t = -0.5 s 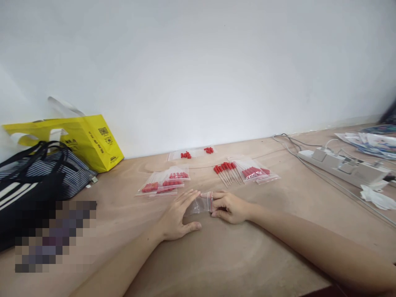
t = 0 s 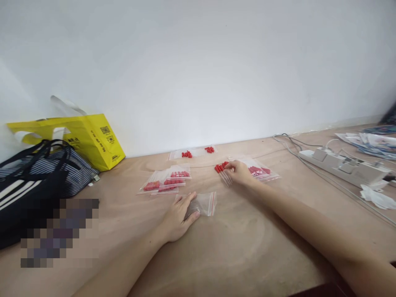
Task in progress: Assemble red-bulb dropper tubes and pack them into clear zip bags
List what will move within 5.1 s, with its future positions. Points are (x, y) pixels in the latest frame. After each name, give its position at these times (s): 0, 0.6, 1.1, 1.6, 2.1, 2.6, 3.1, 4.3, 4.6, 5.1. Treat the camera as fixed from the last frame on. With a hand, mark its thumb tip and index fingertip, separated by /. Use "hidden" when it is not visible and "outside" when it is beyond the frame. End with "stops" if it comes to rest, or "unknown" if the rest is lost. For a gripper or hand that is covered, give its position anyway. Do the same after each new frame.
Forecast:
red-bulb dropper tube: (237, 170) (236, 168) (228, 187) (208, 201) (203, 211) (203, 211) stops
red-bulb dropper tube: (235, 172) (235, 172) (235, 172) (235, 172) (235, 172) (235, 171) (238, 178) (233, 185) (219, 191) (205, 204)
left hand: (198, 213)/(197, 195) (199, 213)/(197, 196) (201, 212)/(197, 195) (201, 212)/(197, 194) (197, 220)/(201, 204) (198, 221)/(201, 204) (198, 221)/(201, 203) (198, 220)/(201, 202) (198, 219)/(200, 198) (198, 218)/(199, 197)
right hand: (225, 172)/(225, 172) (232, 157)/(231, 158) (235, 172)/(238, 173) (214, 196)/(218, 194) (213, 203)/(213, 208) (227, 165)/(231, 165) (239, 161)/(240, 160) (240, 171)/(242, 175) (228, 181)/(232, 182) (213, 200)/(210, 203)

